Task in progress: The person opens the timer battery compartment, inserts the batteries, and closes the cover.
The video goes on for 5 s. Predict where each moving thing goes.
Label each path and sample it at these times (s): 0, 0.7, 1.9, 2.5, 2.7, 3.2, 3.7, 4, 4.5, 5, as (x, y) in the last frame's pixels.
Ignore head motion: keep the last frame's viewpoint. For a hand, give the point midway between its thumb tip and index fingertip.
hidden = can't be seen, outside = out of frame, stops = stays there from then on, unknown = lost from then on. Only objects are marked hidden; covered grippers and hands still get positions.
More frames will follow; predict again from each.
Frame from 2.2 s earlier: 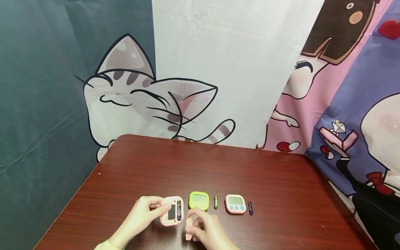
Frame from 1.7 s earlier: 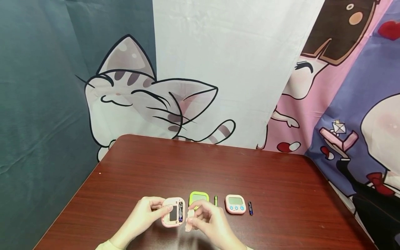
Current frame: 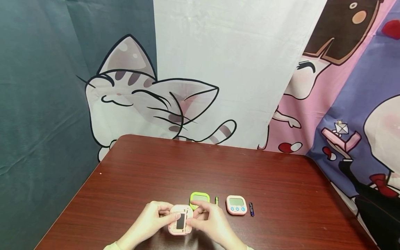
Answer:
pink digital timer: (181, 219) (183, 223) (183, 217) (191, 213) (191, 211) (188, 212) (187, 214) (187, 214) stops
left hand: (179, 216) (182, 219) (181, 217) (181, 211) (183, 212) (187, 216) (188, 218) (187, 218) (185, 218) (182, 218)
right hand: (187, 214) (190, 224) (189, 221) (191, 217) (191, 218) (187, 223) (186, 226) (183, 225) (182, 223) (186, 219)

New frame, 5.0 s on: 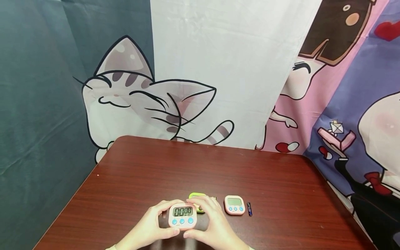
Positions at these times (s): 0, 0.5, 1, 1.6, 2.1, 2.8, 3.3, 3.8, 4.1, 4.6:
pink digital timer: (182, 216) (181, 215) (180, 213) (173, 211) (169, 204) (165, 200) stops
left hand: (181, 218) (180, 219) (179, 218) (174, 214) (168, 204) (163, 203) (161, 203) (158, 206) (158, 205) (159, 201)
right hand: (184, 219) (185, 218) (184, 216) (179, 216) (175, 209) (171, 206) (170, 205) (170, 207) (169, 207) (168, 203)

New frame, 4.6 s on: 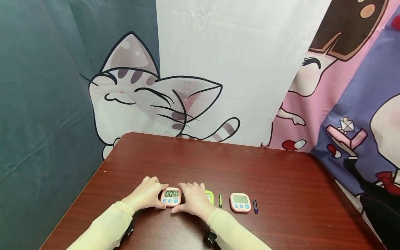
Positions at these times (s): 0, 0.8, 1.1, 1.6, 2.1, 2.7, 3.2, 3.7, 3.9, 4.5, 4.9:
green digital timer: (209, 197) (209, 197) (209, 197) (209, 197) (220, 208) (223, 208) (226, 205) (227, 206) (225, 206) (221, 207) (216, 211)
left hand: (165, 199) (174, 197) (179, 197) (190, 198) (197, 199) (200, 203) (202, 201) (202, 198) (202, 197) (202, 198) (200, 200)
right hand: (174, 201) (191, 198) (196, 198) (201, 200) (204, 202) (207, 202) (208, 201) (205, 203) (205, 203) (203, 204) (205, 208)

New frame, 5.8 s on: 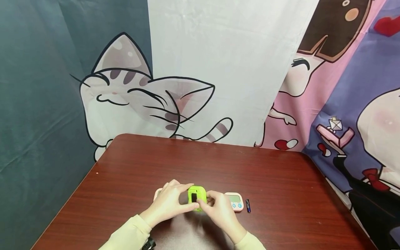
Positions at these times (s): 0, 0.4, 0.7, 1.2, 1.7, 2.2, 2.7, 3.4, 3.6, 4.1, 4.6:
green digital timer: (197, 198) (196, 198) (195, 199) (194, 201) (193, 203) (194, 206) (194, 206) (194, 206) stops
green battery cover: (203, 198) (203, 199) (202, 199) (201, 201) (201, 203) (202, 207) (202, 207) (202, 207) (203, 207) (203, 205) (204, 202)
left hand: (196, 196) (197, 199) (197, 200) (197, 204) (197, 206) stops
right hand: (199, 203) (199, 201) (198, 201) (198, 203) (198, 206) (200, 211) (200, 211) (201, 211) (200, 210) (199, 205) (202, 197)

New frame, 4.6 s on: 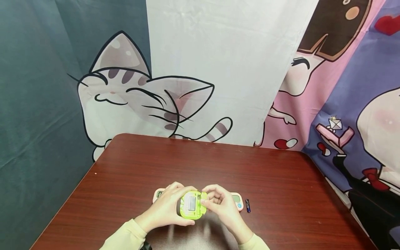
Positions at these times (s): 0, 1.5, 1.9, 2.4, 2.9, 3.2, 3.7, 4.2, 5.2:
green battery cover: (204, 203) (210, 231) stops
right hand: (201, 198) (207, 226) (209, 228) (209, 229) (209, 225) (209, 216) (209, 201) (208, 203) (208, 208)

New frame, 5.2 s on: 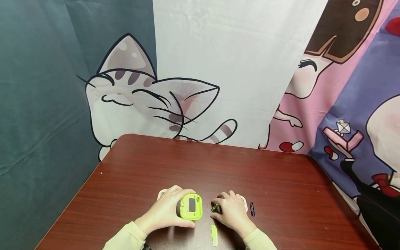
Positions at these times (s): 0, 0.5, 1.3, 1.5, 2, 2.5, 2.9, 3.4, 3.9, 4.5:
green battery: (215, 207) (212, 206) (212, 206) (211, 205) (208, 207) (206, 210) (200, 216) (200, 217) (202, 215) (202, 215)
right hand: (212, 210) (210, 209) (211, 210) (210, 209) (206, 211) (204, 213) (198, 219) stops

